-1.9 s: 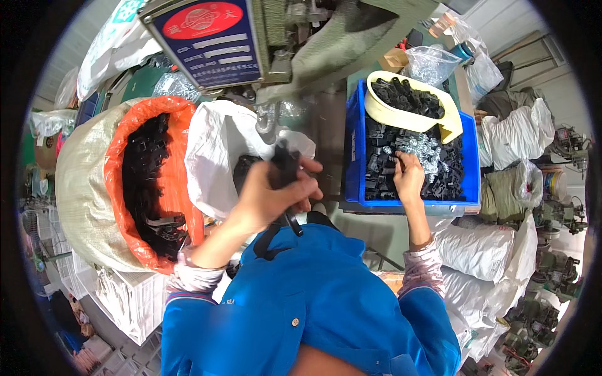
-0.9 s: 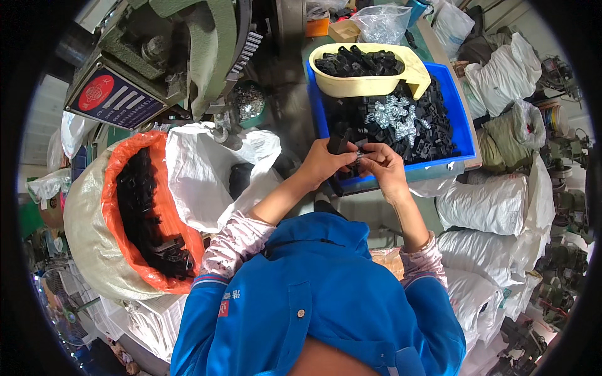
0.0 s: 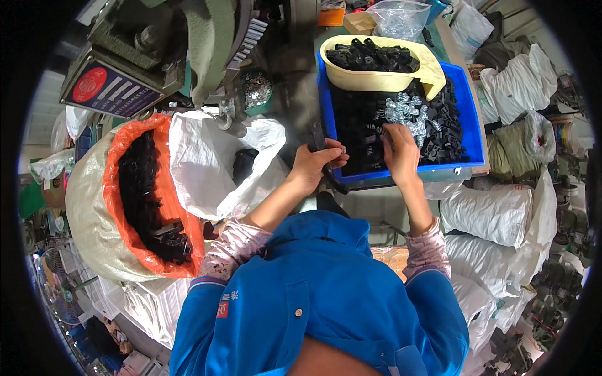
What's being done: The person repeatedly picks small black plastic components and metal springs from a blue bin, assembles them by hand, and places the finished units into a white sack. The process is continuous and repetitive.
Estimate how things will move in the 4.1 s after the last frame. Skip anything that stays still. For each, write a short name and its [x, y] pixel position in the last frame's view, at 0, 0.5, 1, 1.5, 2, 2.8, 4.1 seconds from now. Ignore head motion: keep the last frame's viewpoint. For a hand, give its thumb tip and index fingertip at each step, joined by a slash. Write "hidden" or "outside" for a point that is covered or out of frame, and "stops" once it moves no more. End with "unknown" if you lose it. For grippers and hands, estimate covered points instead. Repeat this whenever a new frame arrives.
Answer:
curved black plastic handle: [321, 155] [286, 150] [256, 154] [232, 170] [225, 175] [246, 189] [260, 174]
small metal spring: [342, 149] [314, 145] [281, 146] [249, 153] [239, 159] [247, 152] hidden
small black plastic slider: hidden hidden [296, 141] [261, 147] [248, 149] [249, 139] [265, 143]
left hand: [338, 149]/[339, 145] [306, 147]/[308, 141] [276, 151]/[277, 142] [247, 160]/[243, 153] [237, 160]/[237, 159] [242, 185]/[248, 166] [259, 164]/[267, 151]
right hand: [387, 137]/[386, 125] [373, 129]/[366, 121] [302, 150]/[302, 135] [271, 144]/[267, 138] [257, 147]/[251, 139] [254, 128]/[252, 126] [270, 137]/[271, 134]

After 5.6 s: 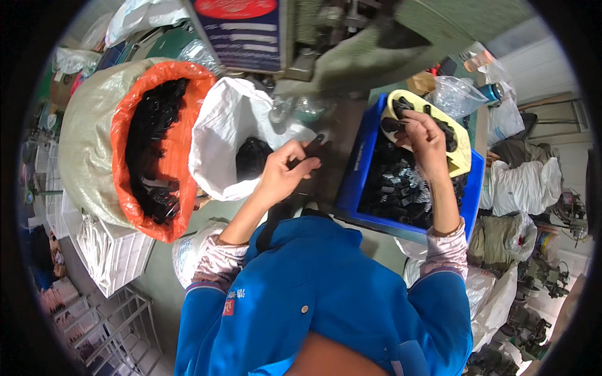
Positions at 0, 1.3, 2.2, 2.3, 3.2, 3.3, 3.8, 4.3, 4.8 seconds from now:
curved black plastic handle: [303, 157] [264, 112] [265, 110] [263, 110] hidden hidden hidden hidden hidden
black plastic hinge piece: [392, 125] [290, 110] [313, 116] [314, 116] hidden hidden hidden hidden hidden
curved black plastic handle: hidden hidden hidden hidden [156, 172] [148, 158] [252, 169] [288, 174] [324, 179]
left hand: [313, 160]/[301, 163] [260, 123]/[254, 116] [257, 120]/[258, 111] [257, 122]/[258, 113] [157, 177]/[154, 165] [148, 160]/[144, 150] [263, 165]/[269, 153] [444, 315]/[439, 271] [429, 329]/[431, 288]
right hand: [408, 125]/[401, 116] [293, 118]/[292, 108] [314, 104]/[313, 93] [316, 108]/[314, 98] [305, 104]/[304, 103] [295, 106]/[297, 107] [275, 113]/[276, 112] [384, 208]/[386, 203] [391, 198]/[388, 187]

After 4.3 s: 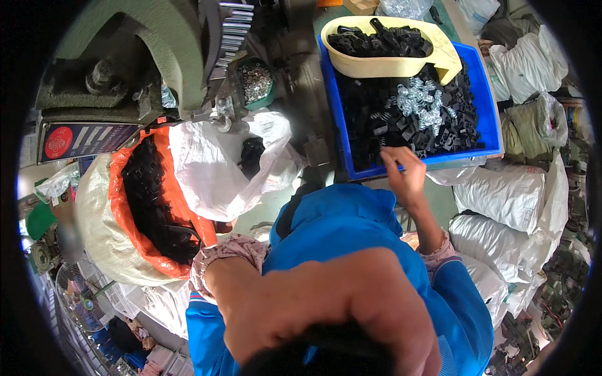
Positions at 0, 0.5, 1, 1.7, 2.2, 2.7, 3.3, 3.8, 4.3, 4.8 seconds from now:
curved black plastic handle: [263, 173] [300, 159] [339, 145] [323, 138] [352, 117] [354, 127] [308, 145] [264, 175] [263, 175] [288, 188]
small black plastic slider: hidden hidden [365, 161] [343, 147] [364, 118] [378, 123] [325, 133] [288, 145] [285, 137] [289, 134]
small metal spring: hidden hidden hidden hidden hidden [402, 112] [322, 128] [276, 152] [274, 149] [289, 150]
left hand: outside/[399, 297] outside/[380, 332] [363, 161]/[358, 143] [341, 132]/[348, 125] [372, 121]/[366, 114] [379, 134]/[374, 117] [337, 142]/[323, 121] [274, 159]/[270, 158] [271, 158]/[265, 150] [290, 181]/[290, 157]
right hand: [386, 153]/[385, 147] [392, 135]/[384, 126] [372, 170]/[372, 156] [391, 122]/[395, 120] [395, 128]/[397, 123] [408, 119]/[405, 112] [340, 129]/[335, 127] [299, 142]/[290, 139] [295, 135]/[286, 128] [296, 124]/[288, 122]

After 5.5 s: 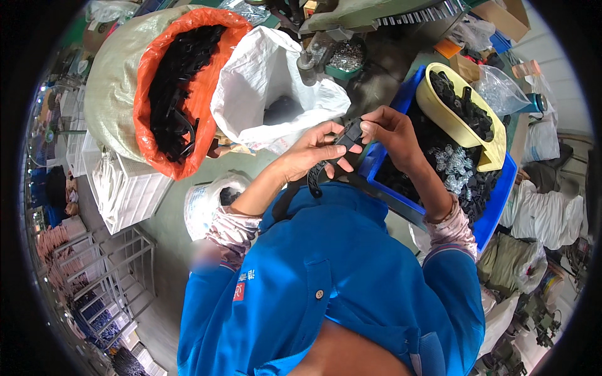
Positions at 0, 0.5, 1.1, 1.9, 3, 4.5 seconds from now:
curved black plastic handle: [331, 154] [362, 140] [344, 129] [293, 86] [296, 68] [299, 54]
small black plastic slider: [354, 131] [378, 133] [353, 121] hidden hidden hidden
black plastic hinge piece: hidden hidden [472, 88] [324, 76] [318, 64] [354, 79]
left hand: [344, 148]/[351, 135] [371, 143]/[363, 136] [353, 128]/[338, 131] [297, 98]/[279, 96] [282, 80]/[280, 72] [282, 64]/[288, 55]
right hand: [363, 127]/[364, 123] [389, 140]/[385, 134] [482, 84]/[478, 79] [333, 81]/[331, 71] [321, 73]/[319, 61] [355, 69]/[358, 57]

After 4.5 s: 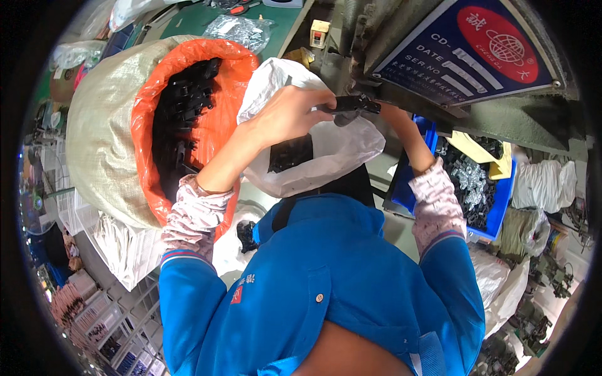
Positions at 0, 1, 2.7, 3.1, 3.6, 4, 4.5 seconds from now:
curved black plastic handle: hidden [211, 187] [398, 187] [398, 172] [415, 171] [413, 173] [382, 163]
small black plastic slider: hidden hidden [421, 184] [417, 179] [429, 178] [429, 178] [411, 163]
small metal spring: hidden hidden hidden hidden [445, 181] [429, 170] [405, 155]
left hand: [325, 117]/[329, 104] [202, 180]/[206, 158] [420, 182]/[419, 173] [418, 176]/[416, 165] [427, 187]/[428, 174] [422, 185]/[425, 171] [405, 161]/[401, 151]
right hand: [372, 97]/[372, 83] [380, 88]/[380, 81] [428, 203]/[432, 192] [441, 177]/[444, 174] [448, 188]/[449, 181] [440, 185]/[440, 178] [416, 177]/[415, 163]

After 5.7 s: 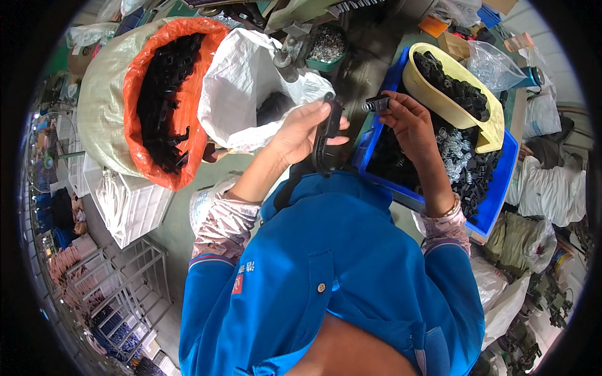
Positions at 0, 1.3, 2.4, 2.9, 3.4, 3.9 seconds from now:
curved black plastic handle: [326, 132] [340, 148] [334, 105] [290, 92] [272, 83] [270, 56]
small black plastic slider: [379, 102] [359, 128] [346, 97] hidden hidden hidden
black plastic hinge piece: hidden hidden [453, 72] [325, 80] [307, 73] [293, 54]
left hand: [325, 103]/[337, 106] [364, 141]/[359, 123] [346, 116]/[327, 116] [298, 103]/[280, 104] [274, 94]/[257, 95] [263, 68]/[262, 57]
right hand: [394, 102]/[384, 94] [370, 124]/[366, 123] [447, 72]/[443, 68] [333, 87]/[334, 73] [309, 82]/[307, 68] [295, 64]/[294, 49]

